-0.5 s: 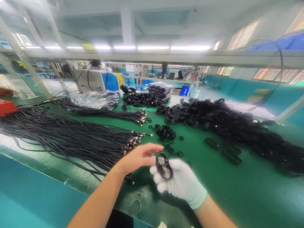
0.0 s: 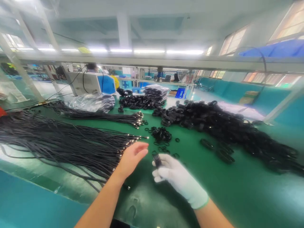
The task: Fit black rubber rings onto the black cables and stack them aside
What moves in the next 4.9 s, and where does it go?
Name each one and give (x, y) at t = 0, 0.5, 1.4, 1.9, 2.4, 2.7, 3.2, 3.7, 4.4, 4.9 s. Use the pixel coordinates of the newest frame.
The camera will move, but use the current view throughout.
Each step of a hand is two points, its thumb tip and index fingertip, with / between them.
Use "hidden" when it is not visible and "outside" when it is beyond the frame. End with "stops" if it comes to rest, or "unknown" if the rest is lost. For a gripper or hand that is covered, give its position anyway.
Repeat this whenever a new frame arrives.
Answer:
black cable with metal plugs: (158, 161) (215, 141) hidden hidden hidden hidden hidden hidden hidden hidden
black cable with metal plugs: hidden hidden hidden (84, 169) (150, 186) (156, 174) (152, 149) (175, 191) (169, 179) (163, 186)
left hand: (148, 152)/(149, 147) (150, 157)/(151, 157) (81, 177)/(87, 175) (87, 166)/(88, 167) (144, 181)/(145, 181) (153, 168)/(154, 172) (131, 149)/(133, 148) unknown
right hand: (159, 171)/(155, 159) (214, 141)/(217, 137) (156, 165)/(159, 155) unknown

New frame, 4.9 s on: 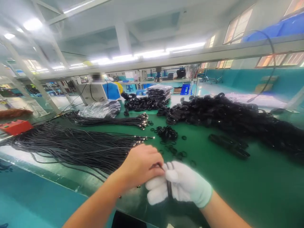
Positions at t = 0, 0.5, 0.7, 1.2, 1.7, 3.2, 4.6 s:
black cable with metal plugs: (169, 182) (173, 168) (169, 170) (163, 189) (169, 169) (160, 178) (164, 215)
left hand: (167, 172)/(161, 171) (150, 173)/(151, 178) (158, 185)/(157, 192) (159, 177)/(155, 173) (150, 173)/(151, 178) (157, 180)/(151, 179) outside
right hand: (166, 174)/(153, 176) (175, 154)/(164, 150) (167, 156)/(159, 152) (160, 181)/(150, 182) (168, 156)/(160, 150) (155, 169)/(149, 165) outside

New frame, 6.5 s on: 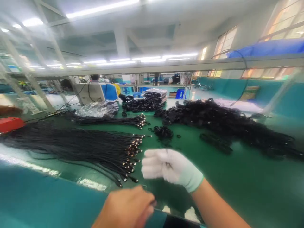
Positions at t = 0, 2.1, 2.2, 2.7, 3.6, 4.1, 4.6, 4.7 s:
black cable with metal plugs: (159, 190) (161, 180) (164, 173) (159, 204) (163, 177) (157, 200) stops
right hand: (161, 154)/(150, 154) (160, 171)/(152, 169) (164, 160)/(157, 158) (154, 195)/(141, 196) (157, 168)/(151, 162) (151, 189)/(144, 192) (156, 192)/(148, 197) (154, 189)/(145, 195)

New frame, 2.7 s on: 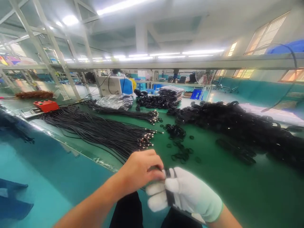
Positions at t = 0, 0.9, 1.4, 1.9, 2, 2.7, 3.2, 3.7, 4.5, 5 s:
black cable with metal plugs: (170, 192) (174, 170) (167, 189) (168, 191) (167, 190) (163, 178) (165, 187) (164, 190) (170, 171) (174, 166)
left hand: (162, 173)/(161, 173) (163, 179)/(160, 186) (163, 171)/(161, 172) (162, 172)/(162, 172) (161, 170)/(161, 172) (156, 177)/(159, 171) (157, 177)/(166, 174) (164, 178)/(174, 177) (164, 165)/(175, 167) (168, 158)/(171, 154)
right hand: (168, 183)/(154, 182) (169, 160)/(164, 154) (162, 178)/(155, 179) (167, 182)/(158, 185) (166, 179)/(155, 182) (159, 191)/(154, 205) (160, 203)/(156, 215) (159, 181)/(148, 209) (166, 189)/(159, 166) (171, 165)/(163, 162)

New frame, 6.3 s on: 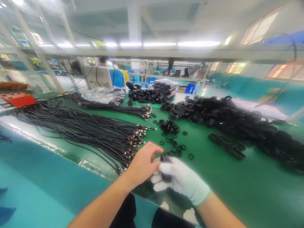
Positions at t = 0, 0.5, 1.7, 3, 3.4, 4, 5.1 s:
black cable with metal plugs: (166, 167) (168, 168) (185, 151) (170, 161) (170, 158) (178, 158) (168, 156)
left hand: (157, 165)/(163, 159) (157, 160)/(161, 158) (167, 151)/(167, 153) (166, 174)/(173, 153) (163, 165)/(164, 165) (169, 149)/(171, 145) (160, 147)/(170, 145)
right hand: (160, 167)/(155, 168) (164, 172)/(159, 170) (179, 147)/(178, 144) (167, 173)/(161, 153) (168, 166)/(164, 152) (173, 171)/(166, 150) (172, 150)/(161, 158)

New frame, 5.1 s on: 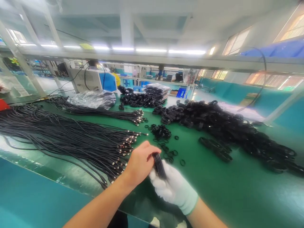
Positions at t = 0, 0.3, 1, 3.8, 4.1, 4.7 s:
black cable with metal plugs: hidden hidden hidden (118, 153) (143, 161) (153, 148)
left hand: (152, 155)/(162, 153) (156, 160)/(163, 152) (157, 166)/(155, 167) (100, 128)/(110, 125) (136, 149)/(143, 145) (144, 152)/(148, 152)
right hand: (163, 159)/(152, 168) (163, 153)/(151, 163) (156, 174)/(153, 158) (148, 142)/(133, 150) (140, 181)/(127, 194) (178, 159)/(163, 164)

